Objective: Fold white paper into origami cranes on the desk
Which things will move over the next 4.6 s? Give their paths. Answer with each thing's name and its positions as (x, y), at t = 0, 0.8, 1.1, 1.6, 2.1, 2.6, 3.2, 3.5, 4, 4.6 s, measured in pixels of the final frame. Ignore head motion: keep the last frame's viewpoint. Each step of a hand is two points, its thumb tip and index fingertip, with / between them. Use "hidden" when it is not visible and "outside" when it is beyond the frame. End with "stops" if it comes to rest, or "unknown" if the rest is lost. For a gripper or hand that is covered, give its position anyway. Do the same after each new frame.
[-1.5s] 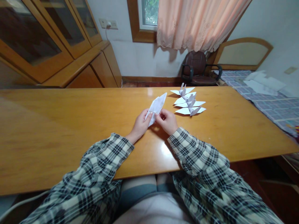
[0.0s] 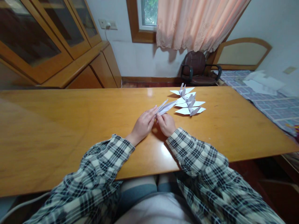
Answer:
white paper being folded into a crane: (163, 110) (162, 111) (161, 110) (158, 112) (157, 114) (156, 117) (156, 117) (155, 117) (154, 117) (151, 122)
left hand: (155, 118)/(160, 109) (155, 117)/(159, 111) (153, 115)/(155, 112) (153, 113)/(153, 114) (152, 112)/(154, 113) (155, 115)/(158, 113) (153, 114)/(150, 116) (153, 113)/(149, 116) (152, 115)/(151, 115) (153, 115)/(155, 121)
right hand: (156, 113)/(156, 123) (155, 115)/(155, 122) (154, 116)/(154, 120) (154, 117)/(152, 118) (153, 119)/(150, 118) (154, 120)/(152, 120) (155, 114)/(154, 119) (156, 111)/(157, 118) (156, 111)/(154, 117) (153, 116)/(155, 123)

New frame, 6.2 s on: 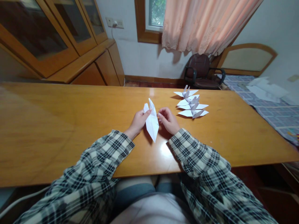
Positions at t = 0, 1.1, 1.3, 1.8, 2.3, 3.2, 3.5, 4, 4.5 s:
white paper being folded into a crane: (152, 121) (151, 123) (150, 122) (150, 121) (151, 122) (155, 121) (157, 119) (157, 118) (157, 117)
left hand: (153, 109)/(152, 115) (154, 111)/(151, 117) (153, 110)/(152, 115) (151, 108)/(152, 113) (154, 110)/(153, 116) (156, 113)/(153, 118) (156, 114)/(153, 118) (157, 114)/(155, 117) (161, 120)/(158, 115)
right hand: (158, 114)/(158, 114) (155, 119)/(151, 118) (155, 120)/(150, 117) (155, 123)/(150, 116) (154, 122)/(150, 118) (156, 117)/(153, 117) (156, 114)/(157, 119) (157, 114)/(160, 116) (157, 114)/(162, 117)

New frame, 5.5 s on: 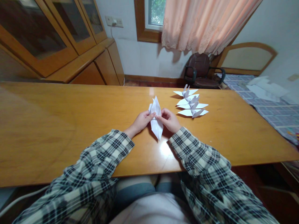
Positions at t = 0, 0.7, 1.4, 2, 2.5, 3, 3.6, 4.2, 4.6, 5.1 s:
white paper being folded into a crane: (156, 119) (155, 118) (156, 119) (154, 122) (154, 122) (155, 119) (157, 119) (158, 122) (159, 125) (160, 125)
left hand: (156, 113)/(156, 117) (156, 113)/(155, 115) (156, 113)/(156, 118) (155, 111)/(154, 118) (154, 110)/(153, 117) (152, 109)/(154, 116) (157, 115)/(155, 123) (159, 119)/(155, 128) (160, 122)/(155, 129) (161, 125)/(157, 129)
right hand: (156, 116)/(161, 117) (155, 114)/(157, 119) (156, 114)/(155, 119) (153, 119)/(154, 124) (152, 118)/(155, 125) (154, 115)/(158, 123) (157, 113)/(157, 119) stops

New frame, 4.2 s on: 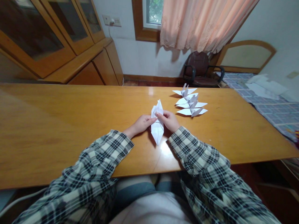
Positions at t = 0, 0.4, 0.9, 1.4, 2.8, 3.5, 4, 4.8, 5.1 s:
white paper being folded into a crane: (157, 122) (158, 125) (159, 125) (158, 127) (156, 115) (157, 114) (156, 110) (150, 117) (149, 117)
left hand: (158, 119)/(154, 127) (159, 122)/(154, 129) (160, 125)/(157, 128) (160, 127)/(156, 131) (153, 110)/(153, 117) (156, 113)/(153, 117) (154, 112)/(157, 115) (151, 110)/(152, 115) (148, 110)/(150, 113)
right hand: (155, 113)/(155, 117) (156, 112)/(156, 117) (156, 113)/(157, 118) (158, 111)/(158, 118) (156, 112)/(156, 118) (155, 114)/(161, 119) (152, 119)/(160, 120) (158, 118)/(150, 117) (155, 120)/(149, 116)

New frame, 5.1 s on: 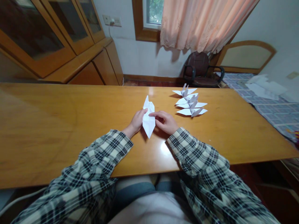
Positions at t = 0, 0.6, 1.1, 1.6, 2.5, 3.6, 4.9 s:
white paper being folded into a crane: (149, 117) (150, 116) (151, 111) (151, 108) (153, 107) (155, 112) (159, 123)
left hand: (148, 110)/(150, 113) (149, 110)/(150, 113) (151, 110)/(152, 112) (153, 112)/(155, 113) (156, 115)/(156, 114) (155, 113)/(156, 120) (160, 122)/(155, 130)
right hand: (155, 120)/(149, 116) (154, 118)/(150, 117) (155, 116)/(152, 116) (156, 113)/(156, 117) (156, 113)/(160, 117) (156, 113)/(161, 117) (160, 110)/(165, 120)

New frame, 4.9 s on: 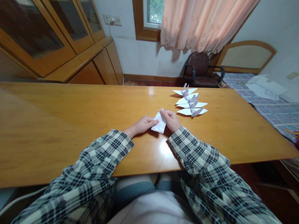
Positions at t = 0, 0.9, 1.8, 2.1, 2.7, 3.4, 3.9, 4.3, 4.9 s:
white paper being folded into a crane: (159, 123) (156, 113) (156, 109) (154, 108) (153, 108) (152, 110) (154, 114) (156, 116) (158, 120)
left hand: (161, 122)/(155, 130) (157, 114)/(156, 121) (158, 114)/(156, 119) (157, 113)/(154, 118) (156, 112)/(155, 118) (152, 109)/(151, 116) (155, 112)/(156, 118) (156, 115)/(156, 120) (159, 118)/(157, 124)
right hand: (160, 109)/(165, 120) (160, 110)/(159, 117) (157, 111)/(159, 119) (159, 111)/(159, 119) (155, 113)/(159, 121) (154, 116)/(160, 123) (155, 113)/(158, 121) (155, 114)/(154, 119) (158, 113)/(158, 119)

